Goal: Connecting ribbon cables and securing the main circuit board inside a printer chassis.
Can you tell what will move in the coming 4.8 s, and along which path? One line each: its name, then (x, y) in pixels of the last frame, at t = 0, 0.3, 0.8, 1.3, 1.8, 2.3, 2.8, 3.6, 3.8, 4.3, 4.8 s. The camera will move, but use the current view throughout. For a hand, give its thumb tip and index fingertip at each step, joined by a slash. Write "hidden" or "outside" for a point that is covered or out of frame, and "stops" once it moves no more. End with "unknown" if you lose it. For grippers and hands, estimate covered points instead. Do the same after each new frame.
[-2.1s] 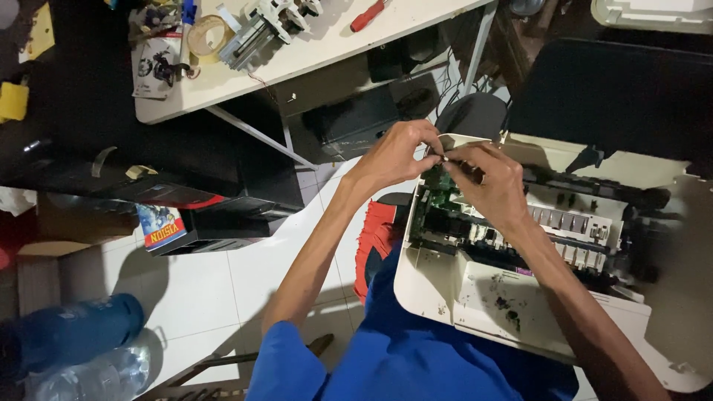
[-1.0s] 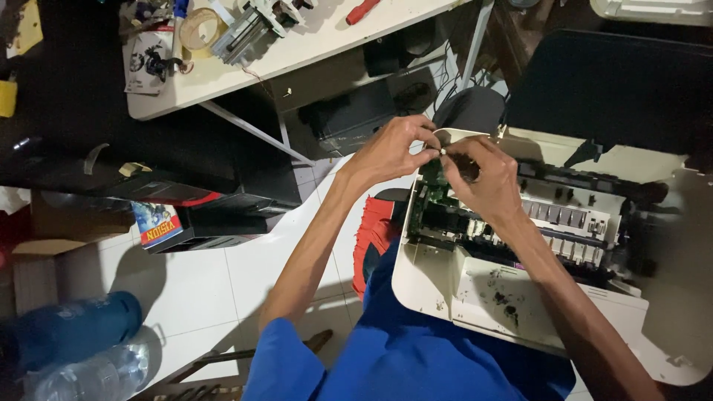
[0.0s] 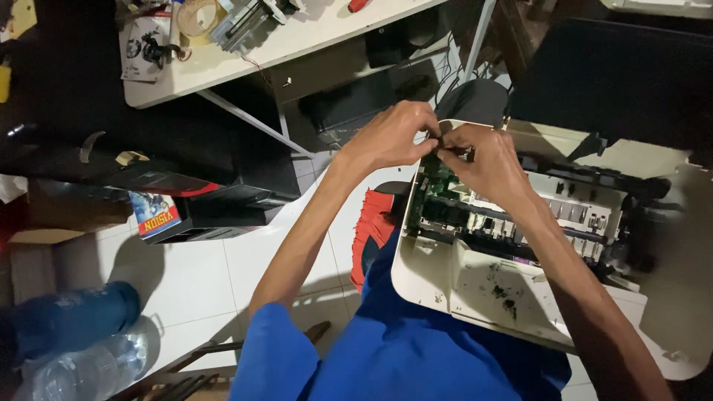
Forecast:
thin cable with small white connector: (439, 141) (434, 147) (428, 155) (432, 148) (426, 143) (429, 142) (433, 148) (434, 146) hidden hidden hidden
left hand: (432, 142)/(438, 140) (414, 146)/(423, 127) (399, 191)/(402, 168) (414, 219)/(403, 184) (413, 214)/(404, 182) (434, 224)/(436, 210) (458, 206)/(465, 197) (452, 186)/(451, 189) (427, 154)/(425, 150) (428, 138)/(428, 141) (425, 146)/(426, 148)
right hand: (440, 153)/(440, 137) (444, 157)/(438, 154) (427, 162)/(428, 154) (431, 154)/(431, 143) (426, 144)/(427, 137) (430, 144)/(433, 138) (425, 150)/(427, 140) (433, 148)/(438, 141) (447, 138)/(448, 137) (449, 129)/(447, 132) (453, 135)/(444, 123)

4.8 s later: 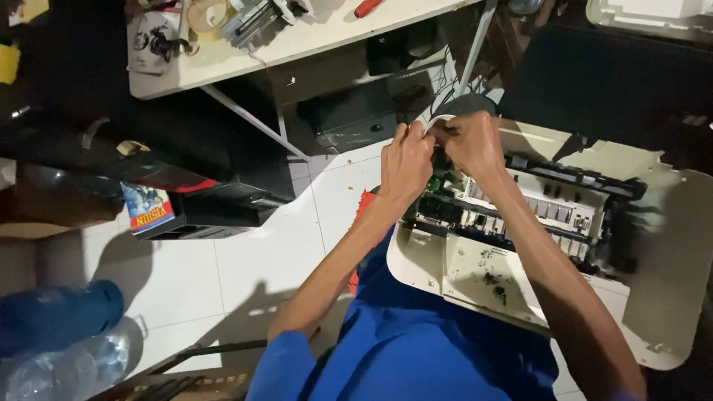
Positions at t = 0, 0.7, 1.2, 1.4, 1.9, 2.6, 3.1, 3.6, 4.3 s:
open white printer chassis: (546, 234) (546, 234) (546, 234) (546, 234) (546, 234) (546, 234) (531, 230) (535, 233) (547, 223)
left hand: (424, 147)/(425, 149) (422, 144)/(423, 147) (426, 143)/(423, 148) (425, 142)/(422, 151) (423, 148)/(421, 156) (426, 148)/(423, 154) (412, 200)/(399, 161) (409, 203)/(411, 165) (436, 174)/(446, 130)
right hand: (450, 138)/(442, 127) (453, 148)/(439, 126) (444, 155)/(431, 132) (448, 151)/(429, 133) (440, 155)/(435, 149) (438, 153)/(430, 139) (427, 152)/(437, 151) (435, 149)/(434, 139) (474, 125)/(474, 118)

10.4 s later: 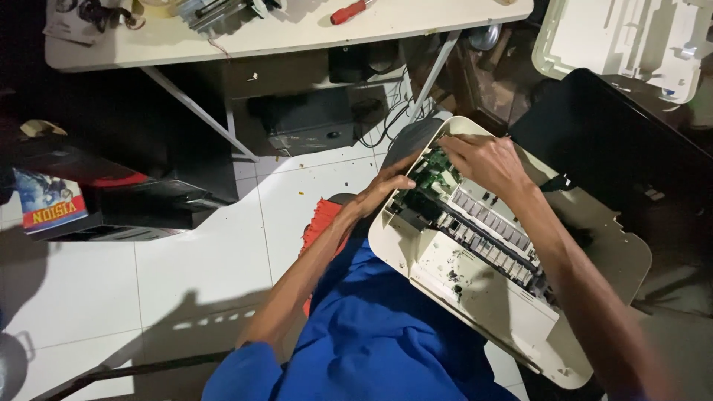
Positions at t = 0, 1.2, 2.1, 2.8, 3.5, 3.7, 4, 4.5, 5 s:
right hand: (449, 152)/(443, 145) (458, 153)/(447, 143) (447, 155)/(443, 147) (451, 151)/(444, 143) (454, 143)/(452, 135) (448, 149)/(444, 139) (430, 179)/(432, 173) (425, 173)/(424, 168) (426, 176)/(422, 174)

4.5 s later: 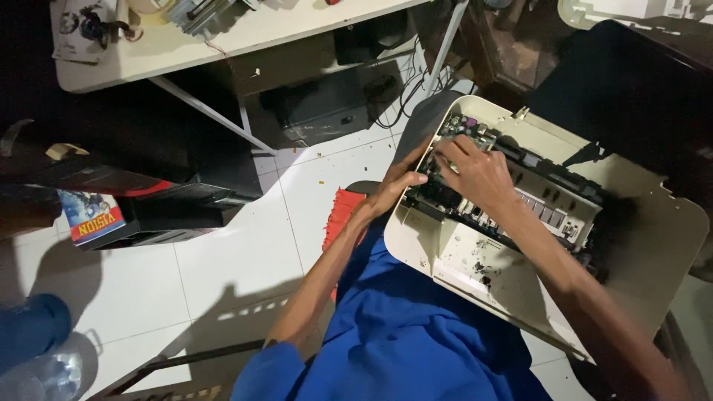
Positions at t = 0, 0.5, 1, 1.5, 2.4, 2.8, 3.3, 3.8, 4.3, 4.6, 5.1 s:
open white printer chassis: (537, 226) (538, 227) (537, 227) (538, 226) (538, 228) (537, 229) (534, 232) (527, 244) stops
left hand: (426, 176)/(431, 137) (427, 176)/(431, 138) (427, 174)/(432, 137) (425, 177)/(431, 137) (426, 178)/(432, 138) (429, 176)/(433, 138) (426, 182)/(432, 142) (417, 202)/(419, 158) (418, 202)/(420, 158) (418, 200)/(418, 159) (413, 210)/(410, 160)
right hand: (440, 156)/(438, 151) (441, 160)/(436, 157) (438, 155)/(439, 150) (439, 149)/(440, 148) (441, 155)/(441, 148) (439, 149)/(440, 147) (439, 165)/(440, 160) (426, 178)/(426, 171) (426, 180)/(428, 176) (427, 180)/(427, 175) (431, 191)/(431, 184)

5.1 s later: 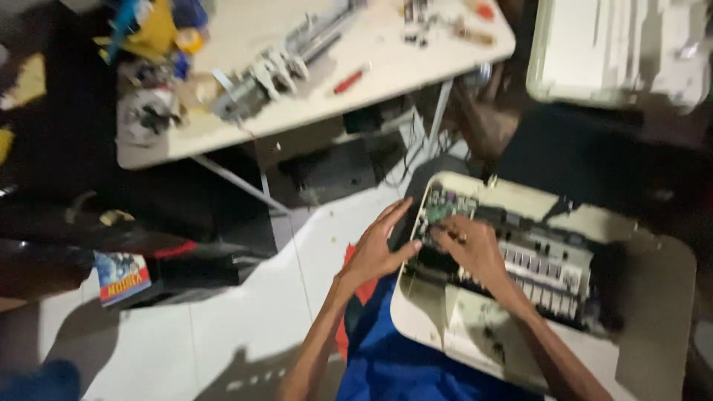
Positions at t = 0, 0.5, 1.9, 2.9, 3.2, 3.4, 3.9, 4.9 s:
tiny metal screw: hidden hidden hidden (455, 49) (505, 109) (509, 165) (474, 173) (469, 190)
right hand: (438, 234)/(437, 227) (442, 229)/(442, 221) (501, 222)/(501, 215) (504, 220)/(507, 210) (528, 179)/(535, 170) (518, 170)/(519, 156) (473, 204)/(474, 194) (471, 193)/(472, 184)

